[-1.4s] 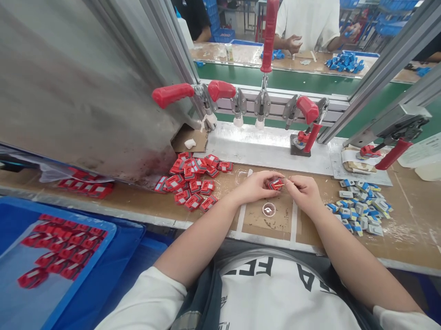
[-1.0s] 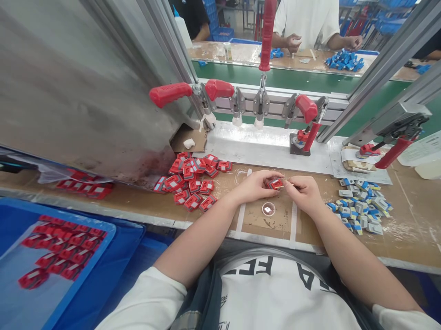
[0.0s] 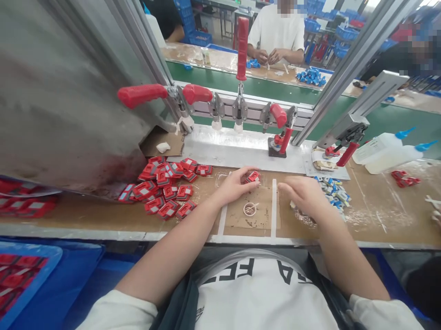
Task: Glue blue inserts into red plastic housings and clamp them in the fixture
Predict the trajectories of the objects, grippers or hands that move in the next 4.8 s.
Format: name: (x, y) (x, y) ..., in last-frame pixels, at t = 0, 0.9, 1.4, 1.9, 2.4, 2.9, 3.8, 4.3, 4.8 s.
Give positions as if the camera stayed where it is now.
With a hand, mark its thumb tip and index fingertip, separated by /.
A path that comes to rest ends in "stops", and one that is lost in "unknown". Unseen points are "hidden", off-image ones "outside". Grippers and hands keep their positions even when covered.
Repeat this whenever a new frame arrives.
red plastic housing: (252, 176) (257, 189) (265, 190) (287, 179) (277, 167) (277, 148) (277, 139) stops
red toggle clamp handle: (285, 141) (285, 141) (285, 141) (285, 141) (285, 141) (303, 133) (306, 134) (296, 137) (285, 140)
left hand: (260, 185)/(260, 171) (269, 204)/(263, 181) (274, 200)/(269, 183) (274, 181)/(293, 183) (278, 173)/(282, 164) (278, 157)/(280, 147) (281, 146)/(280, 134) (280, 145)/(280, 134) (273, 155)/(275, 142)
right hand: (276, 190)/(285, 198) (276, 205)/(273, 184) (276, 200)/(271, 183) (274, 186)/(272, 175) (286, 165)/(285, 166) (311, 136)/(304, 138) (308, 126)/(302, 130) (292, 146)/(289, 148) (276, 157)/(275, 155)

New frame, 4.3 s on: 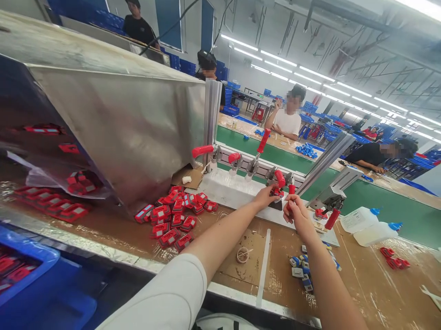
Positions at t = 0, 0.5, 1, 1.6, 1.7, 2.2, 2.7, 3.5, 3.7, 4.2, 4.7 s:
red plastic housing: (211, 206) (211, 206) (218, 208) (257, 223) stops
thin glue applicator stick: (245, 253) (245, 253) (249, 253) (265, 238) (269, 226) (265, 224) (265, 225) (249, 256) (249, 254) (263, 226) (264, 227)
left hand: (279, 198)/(280, 189) (272, 206)/(275, 195) (211, 213)/(215, 210) (259, 233)/(262, 224) stops
right hand: (289, 201)/(286, 202) (275, 208)/(274, 206) (247, 255)/(258, 265) (269, 235)/(279, 245) (274, 226)/(281, 238) (267, 224)/(274, 236) (270, 226)/(278, 236) (250, 258)/(262, 263) (255, 251)/(268, 257) (267, 226)/(275, 237) (268, 228)/(278, 237)

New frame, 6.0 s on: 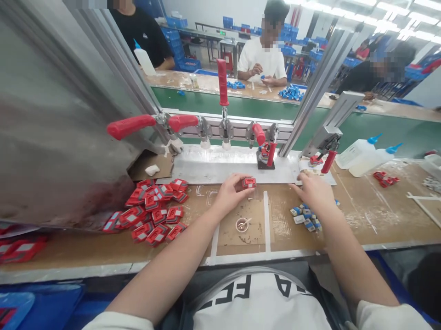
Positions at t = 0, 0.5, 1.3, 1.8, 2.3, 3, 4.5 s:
red plastic housing: (249, 182) (250, 183) (248, 187) (251, 189) (266, 186) (264, 157) (266, 151)
blue and white insert: hidden (286, 181) (261, 185) (258, 187) hidden hidden hidden
red toggle clamp handle: (271, 154) (271, 154) (271, 154) (271, 154) (271, 154) (283, 146) (278, 150)
left hand: (253, 190)/(252, 179) (253, 192)/(251, 176) (252, 193)/(251, 182) (251, 194)/(254, 185) (270, 193)/(273, 179) (269, 164)/(266, 157) (271, 156)/(269, 148)
right hand: (287, 187)/(296, 186) (287, 184)/(286, 180) (263, 187)/(262, 179) (259, 188)/(257, 180) (269, 183)/(264, 177) (288, 152)/(287, 150) (281, 158)/(276, 154)

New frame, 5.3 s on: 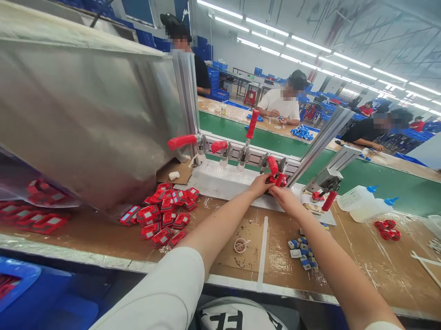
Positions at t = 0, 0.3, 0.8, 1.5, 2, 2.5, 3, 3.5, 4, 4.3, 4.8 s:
red plastic housing: hidden hidden (193, 203) (220, 198) (253, 216) stops
thin glue applicator stick: (243, 244) (243, 244) (243, 244) (246, 246) (266, 213) (262, 212) (249, 242) (260, 218) stops
left hand: (275, 186)/(275, 178) (258, 193)/(261, 186) (193, 212)/(192, 205) (223, 206)/(226, 196) (255, 226)/(257, 208) (254, 226)/(256, 209) (250, 223)/(258, 211) (254, 225)/(256, 208) stops
right hand: (274, 195)/(271, 197) (287, 191)/(283, 192) (260, 221)/(269, 231) (245, 246)/(255, 253) (270, 210)/(276, 222) (266, 210)/(271, 220) (251, 240)/(264, 244) (264, 215)/(272, 227) (263, 211)/(269, 222) (262, 215)/(270, 225) (262, 215)/(271, 227)

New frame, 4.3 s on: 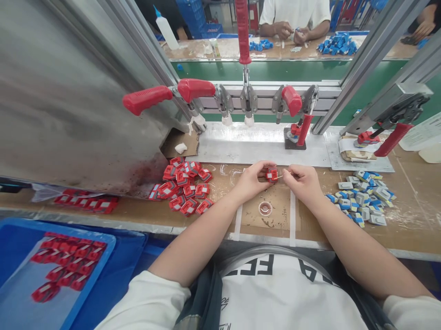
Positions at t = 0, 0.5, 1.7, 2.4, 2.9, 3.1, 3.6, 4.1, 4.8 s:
red plastic housing: (271, 174) (271, 174) (270, 173) (269, 173) (270, 168) (270, 167) (270, 171) (279, 181) (290, 189)
blue and white insert: hidden hidden hidden hidden hidden hidden (334, 175) (310, 180) (306, 188)
thin glue applicator stick: (279, 177) (280, 176) (281, 168) (279, 177) (265, 205) stops
left hand: (275, 183)/(276, 167) (275, 183)/(275, 167) (272, 182)/(274, 166) (272, 183)/(273, 167) (275, 179)/(270, 161) (274, 176)/(270, 160) (275, 184)/(269, 164) (280, 194)/(278, 171) (288, 202)/(292, 179)
right hand: (284, 173)/(295, 183) (284, 174)/(296, 186) (288, 164)/(301, 178) (283, 172)/(299, 183) (266, 206)/(280, 210) (316, 183)/(319, 183) (334, 178)/(334, 176) (313, 186)/(306, 178) (311, 184)/(297, 173)

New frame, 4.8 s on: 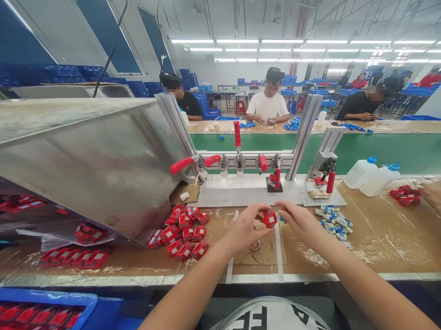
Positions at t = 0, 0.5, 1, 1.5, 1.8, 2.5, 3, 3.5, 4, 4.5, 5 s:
red plastic housing: (269, 218) (271, 214) (279, 215) (268, 184) (271, 181) (272, 175) (273, 175) (272, 175) hidden hidden hidden
red plastic housing: hidden hidden hidden hidden hidden hidden hidden hidden hidden (236, 205) (261, 210)
thin glue applicator stick: (256, 244) (256, 244) (256, 244) (256, 244) (256, 244) (256, 244) (256, 244) (256, 244) (256, 244) (259, 241) (264, 232)
red toggle clamp handle: (277, 180) (277, 180) (277, 180) (277, 177) (278, 179) (283, 170) (280, 174) (278, 178) stops
left hand: (270, 230)/(270, 210) (271, 222)/(273, 208) (282, 223)/(284, 211) (272, 190)/(268, 183) (276, 190)/(273, 183) (278, 180)/(273, 174) (277, 179)/(273, 172) (277, 179)/(273, 174) (226, 210)/(225, 201) (241, 213)/(239, 199) (266, 219)/(263, 205)
right hand: (281, 211)/(273, 206) (277, 207)/(270, 198) (275, 209)/(269, 200) (278, 177)/(283, 183) (287, 176)/(289, 176) (286, 169)/(287, 165) (278, 176)/(278, 178) (275, 184)/(274, 186) (267, 198)/(276, 204) (258, 241)/(271, 244) (267, 224)/(279, 226)

